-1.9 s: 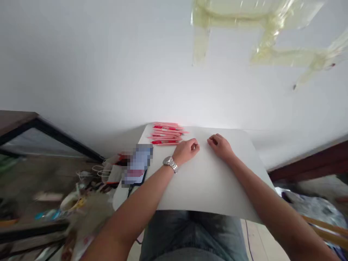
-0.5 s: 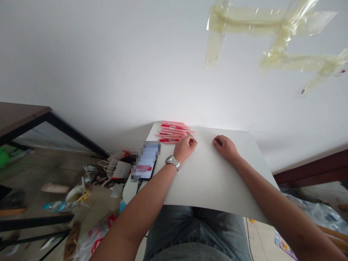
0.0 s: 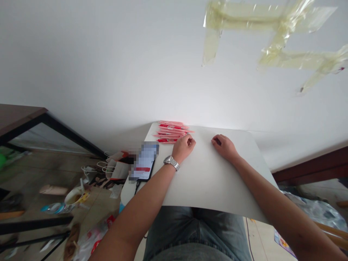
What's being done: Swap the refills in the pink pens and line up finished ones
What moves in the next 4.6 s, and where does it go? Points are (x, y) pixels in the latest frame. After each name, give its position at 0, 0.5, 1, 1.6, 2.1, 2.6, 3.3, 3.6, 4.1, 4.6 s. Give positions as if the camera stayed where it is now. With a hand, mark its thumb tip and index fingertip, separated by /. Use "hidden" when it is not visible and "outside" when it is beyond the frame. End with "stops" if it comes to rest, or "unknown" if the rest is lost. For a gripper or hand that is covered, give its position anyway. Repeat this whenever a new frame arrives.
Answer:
pink pen barrel: (184, 131) (184, 131) (184, 131) (183, 131) (193, 129) (205, 131) (208, 133) (209, 133) (207, 136) (206, 138)
left hand: (193, 141)/(191, 144) (193, 141)/(191, 144) (190, 138)/(189, 142) (190, 138)/(189, 141) (189, 138)/(189, 141) (189, 138)/(189, 141) (191, 137)/(189, 141) (190, 135)/(189, 139) (193, 135)/(191, 134) (195, 136)/(194, 137)
right hand: (213, 141)/(213, 142) (212, 139)/(212, 140) (194, 131)/(193, 129) (192, 132)/(192, 132) (201, 129)/(200, 128) (217, 134)/(216, 133) (219, 138)/(218, 137) stops

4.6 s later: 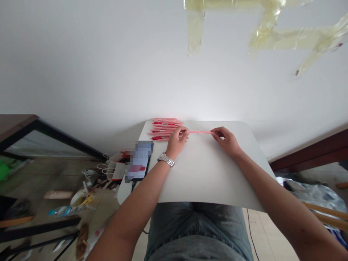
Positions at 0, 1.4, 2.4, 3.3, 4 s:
pink pen barrel: (200, 133) (204, 133) (212, 133) (199, 135) (199, 135)
left hand: (189, 131)/(188, 133) (195, 135)/(195, 134) (196, 134)/(197, 133) (194, 132)/(195, 130) (195, 133)/(198, 129)
right hand: (213, 134)/(212, 132) (215, 132)/(213, 132) (212, 133)/(209, 136) (206, 139)/(203, 140) (205, 140)/(200, 142)

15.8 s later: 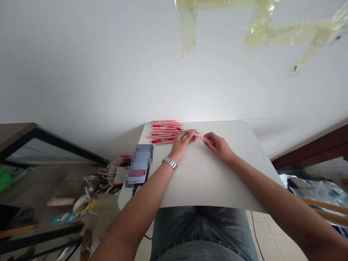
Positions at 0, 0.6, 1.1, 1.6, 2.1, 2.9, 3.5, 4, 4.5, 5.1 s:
pink pen barrel: (198, 136) (198, 135) (197, 135) (197, 134) (196, 134) (192, 132) (189, 131) (186, 130) (190, 134) (191, 138)
thin pen refill with tip: hidden (207, 140) (206, 139) (206, 138) (206, 138) (203, 135) (202, 136) (206, 132) stops
left hand: (193, 132)/(197, 132) (194, 132)/(197, 132) (194, 132)/(196, 132) (196, 135)/(198, 132) (195, 133)/(196, 133) (192, 131)/(193, 132) (188, 129)/(189, 130) (186, 128)/(188, 130) (194, 136)/(194, 136) (194, 141)/(195, 137)
right hand: (205, 141)/(204, 140) (204, 142)/(205, 139) (205, 140)/(204, 140) (205, 140)/(203, 137) (205, 141)/(206, 139) (207, 138)/(205, 137) (207, 139)/(205, 138) (210, 136)/(208, 135) stops

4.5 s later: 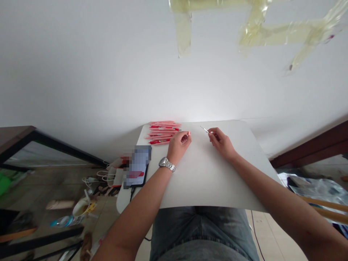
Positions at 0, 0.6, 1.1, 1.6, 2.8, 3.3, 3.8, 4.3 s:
left hand: (192, 137)/(192, 136) (192, 142)/(193, 138) (190, 141)/(190, 137) (192, 141)/(190, 134) (166, 137)/(175, 125) (164, 136)/(172, 126) (171, 139)/(171, 123) (170, 142)/(171, 123)

